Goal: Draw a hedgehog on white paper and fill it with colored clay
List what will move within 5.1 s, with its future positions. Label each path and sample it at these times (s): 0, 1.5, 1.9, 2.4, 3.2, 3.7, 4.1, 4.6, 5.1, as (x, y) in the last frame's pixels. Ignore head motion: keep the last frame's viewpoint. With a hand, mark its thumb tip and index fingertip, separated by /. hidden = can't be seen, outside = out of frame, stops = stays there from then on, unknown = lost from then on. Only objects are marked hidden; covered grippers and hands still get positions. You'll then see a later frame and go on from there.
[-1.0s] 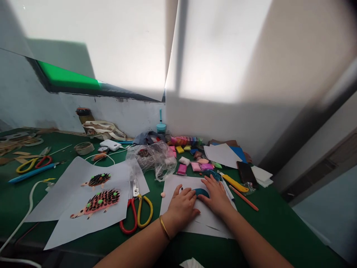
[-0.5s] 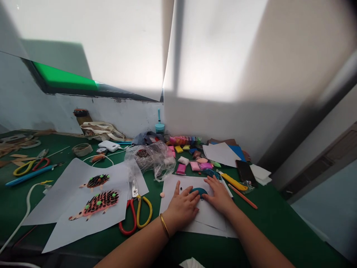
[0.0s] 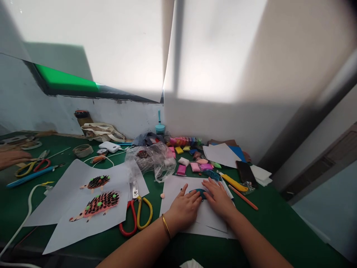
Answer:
brown clay packet in clear wrapper: (197, 155) (197, 155) (197, 155) hidden hidden (197, 177) (203, 187) (200, 187) (198, 189)
left hand: (198, 207)/(204, 199) (196, 204)/(201, 200) (182, 184)/(186, 184) (180, 183)/(183, 183) (182, 185)/(185, 184) (188, 181)/(188, 176) (195, 183)/(197, 187) (194, 189)/(193, 194) (196, 190)/(194, 198)
right hand: (204, 194)/(201, 185) (200, 204)/(198, 188) (211, 170)/(208, 167) (193, 156)/(198, 155) (190, 156)/(192, 153) (201, 176)/(196, 167) (202, 190)/(201, 180) (198, 197)/(199, 180) (196, 200)/(195, 182)

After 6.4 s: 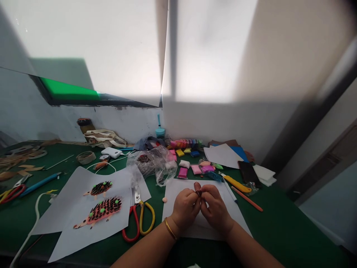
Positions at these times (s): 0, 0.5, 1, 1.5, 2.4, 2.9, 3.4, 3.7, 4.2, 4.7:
brown clay packet in clear wrapper: (197, 188) (198, 189) (203, 199) (201, 200) (201, 199) (200, 197) (201, 197) (202, 195) stops
left hand: (200, 199)/(199, 207) (194, 195)/(196, 201) (195, 200)/(199, 204) (198, 199)/(198, 206) (196, 196)/(197, 202) (193, 194)/(195, 199) (194, 193)/(195, 198) (197, 196)/(199, 195) (198, 199)/(201, 195) (197, 196)/(198, 193)
right hand: (204, 200)/(200, 201) (207, 197)/(207, 199) (198, 207)/(196, 194) (200, 202)/(199, 205) (201, 201)/(200, 198) (203, 202)/(196, 190) (199, 203)/(198, 187) (202, 197)/(199, 186) stops

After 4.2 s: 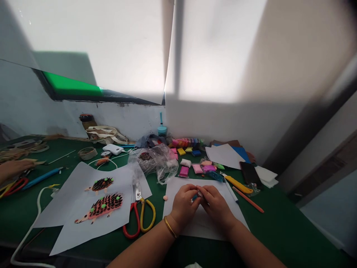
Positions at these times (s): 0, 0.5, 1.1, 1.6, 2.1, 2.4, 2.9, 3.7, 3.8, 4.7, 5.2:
brown clay packet in clear wrapper: (201, 194) (202, 193) (201, 195) (205, 190) (213, 177) (216, 178) (221, 180) stops
small piece of brown clay: hidden hidden hidden (196, 189) (191, 185) (191, 187) (198, 193) (198, 193) (198, 193) (197, 194) (198, 198)
left hand: (199, 198)/(202, 194) (198, 195)/(199, 192) (197, 195)/(197, 196) (192, 187)/(194, 191) (194, 186)/(191, 181) (196, 187)/(194, 184) (199, 194)/(200, 193) (198, 194)/(200, 190) (198, 194)/(199, 190) (197, 193)/(200, 195) (201, 198)/(197, 200)
right hand: (201, 197)/(196, 186) (201, 197)/(198, 185) (199, 199)/(197, 192) (205, 191)/(201, 189) (212, 182)/(209, 174) (214, 184)/(208, 173) (203, 201)/(199, 190) (205, 200)/(200, 190) (205, 200)/(200, 189) (206, 199)/(200, 189) (202, 201)/(199, 190)

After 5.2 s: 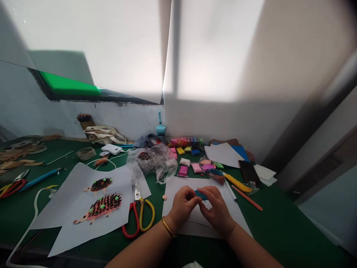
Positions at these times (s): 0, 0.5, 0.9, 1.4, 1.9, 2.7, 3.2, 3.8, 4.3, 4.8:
right hand: (201, 200)/(198, 189) (201, 199)/(198, 196) (200, 198)/(197, 191) (201, 198)/(199, 194) (202, 197)/(199, 195) (202, 197)/(199, 191) (201, 198)/(198, 194) (202, 198)/(200, 199) (202, 197)/(199, 198) (202, 198)/(200, 196)

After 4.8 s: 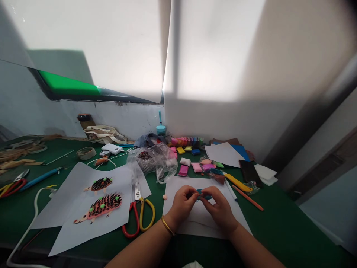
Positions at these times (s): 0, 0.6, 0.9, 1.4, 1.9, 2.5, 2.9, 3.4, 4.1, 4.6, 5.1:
left hand: (198, 193)/(198, 196) (201, 197)/(201, 200) (197, 193)/(198, 192) (199, 195)/(198, 198) (200, 197)/(199, 192) (197, 194)/(200, 192) (197, 194)/(198, 199) (199, 197)/(200, 194) (198, 194)/(199, 194) (198, 192)/(200, 191) (201, 195)/(198, 188)

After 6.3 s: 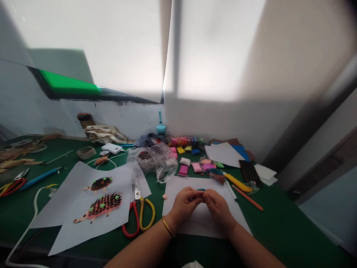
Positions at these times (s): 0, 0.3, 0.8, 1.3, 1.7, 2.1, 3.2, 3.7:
small piece of brown clay: (202, 195) (200, 192) (199, 182) (200, 185) (196, 194) (198, 196) stops
left hand: (202, 199)/(204, 194) (196, 191)/(196, 190) (187, 182)/(188, 182) (194, 187)/(194, 184) (196, 189)/(197, 196) (200, 194)/(201, 201) (196, 191)/(199, 202) (200, 196)/(199, 200)
right hand: (204, 195)/(201, 201) (208, 193)/(201, 192) (215, 182)/(211, 180) (211, 186)/(207, 182) (200, 199)/(198, 191) (200, 198)/(198, 197) stops

